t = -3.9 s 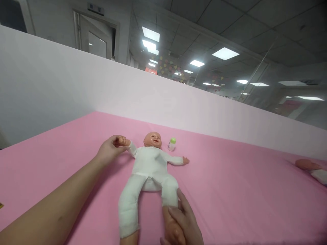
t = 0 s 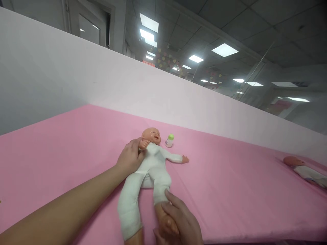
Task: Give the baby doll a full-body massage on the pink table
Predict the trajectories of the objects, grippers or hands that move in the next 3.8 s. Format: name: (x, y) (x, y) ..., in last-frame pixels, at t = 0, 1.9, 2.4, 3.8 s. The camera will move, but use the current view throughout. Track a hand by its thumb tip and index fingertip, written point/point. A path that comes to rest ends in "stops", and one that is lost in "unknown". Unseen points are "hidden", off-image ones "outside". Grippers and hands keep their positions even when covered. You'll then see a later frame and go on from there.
right hand: (161, 226)/(163, 204) (165, 237)/(167, 213) (161, 186)/(160, 172) unknown

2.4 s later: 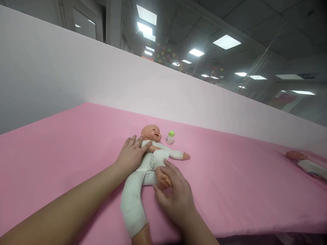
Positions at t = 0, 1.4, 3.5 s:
left hand: (144, 151)/(151, 142) (133, 139)/(131, 137) (135, 139)/(132, 138)

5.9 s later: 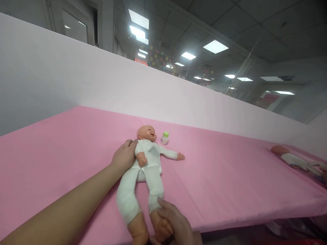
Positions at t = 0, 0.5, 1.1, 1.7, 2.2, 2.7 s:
left hand: (137, 152)/(138, 140) (134, 151)/(136, 146) (133, 147)/(130, 149) unknown
right hand: (155, 235)/(159, 211) (154, 184)/(155, 169) (156, 200)/(157, 182) (159, 222)/(153, 207) (166, 161)/(160, 170) (156, 149)/(155, 155)

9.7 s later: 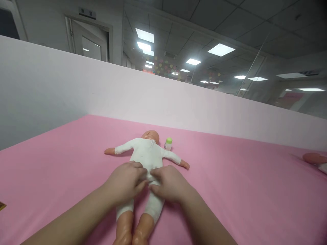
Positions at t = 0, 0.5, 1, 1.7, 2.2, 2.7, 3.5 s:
baby doll in white bodysuit: (147, 164) (146, 164) (146, 166) (145, 170) (146, 172) stops
left hand: (146, 181)/(146, 180) (147, 173)/(144, 179) (148, 173)/(144, 180) (142, 170)/(147, 167) (142, 167)/(144, 162) (142, 170)/(147, 162) (141, 172)/(146, 153)
right hand: (155, 187)/(157, 187) (155, 174)/(152, 180) (154, 174)/(150, 179) (152, 174)/(147, 169) (154, 169)/(152, 161) (155, 171)/(150, 162) (154, 166)/(152, 158)

